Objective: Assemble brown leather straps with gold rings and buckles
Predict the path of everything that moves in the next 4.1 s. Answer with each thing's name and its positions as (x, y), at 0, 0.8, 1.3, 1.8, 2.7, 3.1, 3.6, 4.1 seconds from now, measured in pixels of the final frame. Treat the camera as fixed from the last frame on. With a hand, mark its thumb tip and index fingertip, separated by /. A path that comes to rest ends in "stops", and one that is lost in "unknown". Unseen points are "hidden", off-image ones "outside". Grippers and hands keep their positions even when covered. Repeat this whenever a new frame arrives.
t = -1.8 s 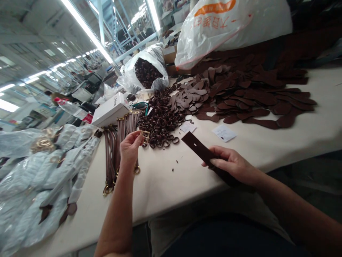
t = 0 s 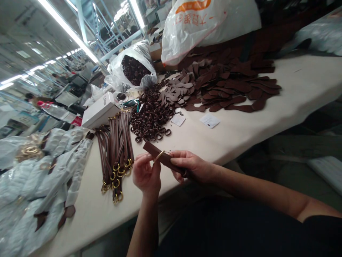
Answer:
brown leather strap: (167, 161) (166, 159) (167, 160) (168, 163) (174, 171) (175, 171) (182, 170) (190, 192)
gold rectangular buckle: (159, 156) (170, 158) (171, 159) (173, 159) (179, 171) (181, 169) (184, 162) (184, 182)
left hand: (158, 159)/(151, 160) (165, 162)/(167, 152) (166, 162)/(163, 155) (170, 164)/(166, 158) (173, 174)/(173, 169) (175, 171)/(171, 172) (178, 174)/(181, 170) (192, 199)/(187, 187)
right hand: (171, 160)/(168, 165) (173, 164)/(172, 168) (170, 167)/(175, 170) (170, 169)/(179, 172) (181, 180)/(188, 182) (180, 177)/(187, 183) (182, 170)/(186, 178) (194, 189)/(201, 198)

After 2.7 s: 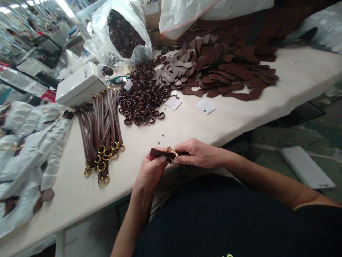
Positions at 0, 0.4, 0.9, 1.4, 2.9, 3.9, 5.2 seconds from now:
brown leather strap: (167, 154) (168, 154) (175, 153) (182, 174) (173, 112) (176, 107) (152, 101)
gold rectangular buckle: (172, 154) (174, 152) (178, 146) (177, 164) (175, 132) (185, 130) hidden
left hand: (166, 156)/(166, 152) (168, 154)/(164, 155) (172, 157)/(175, 153) (185, 180)/(179, 170) (180, 137)/(181, 136) (152, 128)/(153, 130) (175, 118)/(179, 117)
right hand: (174, 162)/(180, 165) (173, 160)/(179, 166) (175, 153)/(179, 161) (186, 171)/(192, 180) (173, 130)/(170, 138) (182, 120)/(177, 128) (177, 128)/(178, 135)

